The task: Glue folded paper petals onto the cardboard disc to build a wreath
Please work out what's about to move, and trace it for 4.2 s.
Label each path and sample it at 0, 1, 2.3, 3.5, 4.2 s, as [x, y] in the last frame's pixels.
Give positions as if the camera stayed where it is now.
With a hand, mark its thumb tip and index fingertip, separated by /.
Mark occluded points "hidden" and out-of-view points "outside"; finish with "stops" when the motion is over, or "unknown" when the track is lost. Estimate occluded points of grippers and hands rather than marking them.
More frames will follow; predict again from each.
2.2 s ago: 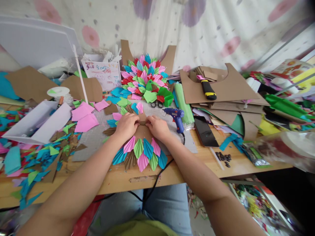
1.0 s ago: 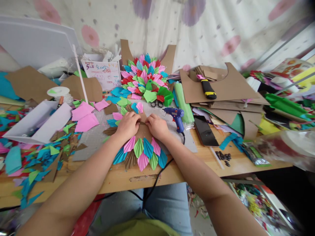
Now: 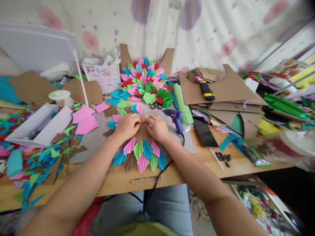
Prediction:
left hand: [139, 123]/[141, 125] [137, 120]/[136, 121] [134, 119]/[130, 115] [137, 124]/[139, 127] [138, 119]/[138, 121]

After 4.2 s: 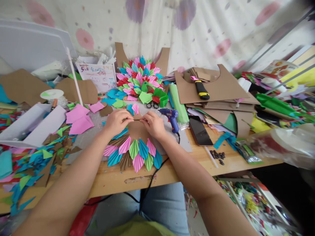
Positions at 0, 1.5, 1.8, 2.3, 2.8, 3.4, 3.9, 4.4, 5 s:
left hand: [134, 118]/[133, 121] [132, 117]/[132, 111] [131, 117]/[131, 110] [130, 116]/[128, 108] [130, 118]/[129, 111] [130, 118]/[128, 110] [130, 117]/[128, 110] [130, 117]/[128, 112] [115, 107]/[115, 104]
right hand: [141, 119]/[139, 119] [141, 122]/[139, 122] [139, 124]/[135, 124] [142, 122]/[140, 122] [142, 122]/[141, 122] [141, 122]/[142, 123] [140, 123]/[139, 125] [138, 127]/[134, 127] [143, 123]/[142, 125]

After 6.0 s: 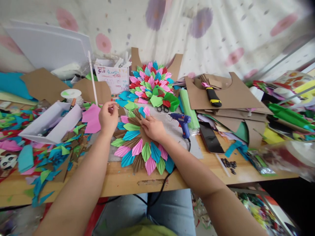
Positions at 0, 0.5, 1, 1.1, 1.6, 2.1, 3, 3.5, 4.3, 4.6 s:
blue hot glue gun: [183, 121] [183, 121] [183, 121] [183, 121] [183, 121] [183, 121] [183, 121] [181, 117] [157, 123] [157, 122]
left hand: [115, 107]/[116, 104] [117, 107]/[117, 104] [122, 110]/[123, 108] [123, 111]/[124, 108] [126, 113]/[128, 111] [134, 119]/[136, 115] [133, 117]/[133, 118] stops
right hand: [143, 125]/[141, 124] [143, 125]/[141, 125] [143, 125]/[141, 124] [143, 124]/[141, 124] [144, 126]/[142, 125] [145, 124]/[142, 124] [182, 107]/[184, 110] [174, 121]/[177, 124] [152, 128]/[155, 129] [152, 127]/[156, 128]

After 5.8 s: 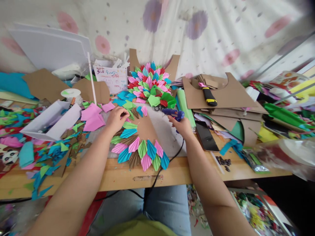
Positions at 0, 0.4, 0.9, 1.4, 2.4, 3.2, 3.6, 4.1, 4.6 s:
left hand: [129, 115]/[128, 116] [130, 115]/[130, 117] [133, 118]/[135, 120] [128, 113]/[124, 107] [131, 118]/[131, 116] [131, 119]/[131, 117] [132, 119]/[131, 120] [126, 115]/[129, 116] [123, 114]/[128, 113]
right hand: [168, 116]/[170, 121] [170, 116]/[178, 108] [138, 120]/[138, 119] [142, 121]/[140, 122] [141, 122]/[141, 123] [141, 122]/[142, 123] stops

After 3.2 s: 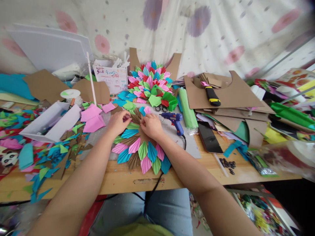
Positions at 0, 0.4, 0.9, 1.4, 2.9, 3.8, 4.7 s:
left hand: [131, 119]/[131, 117] [132, 120]/[131, 120] [126, 115]/[129, 116] [123, 114]/[128, 114] [129, 118]/[133, 120] [129, 119]/[133, 123] [125, 117]/[131, 118]

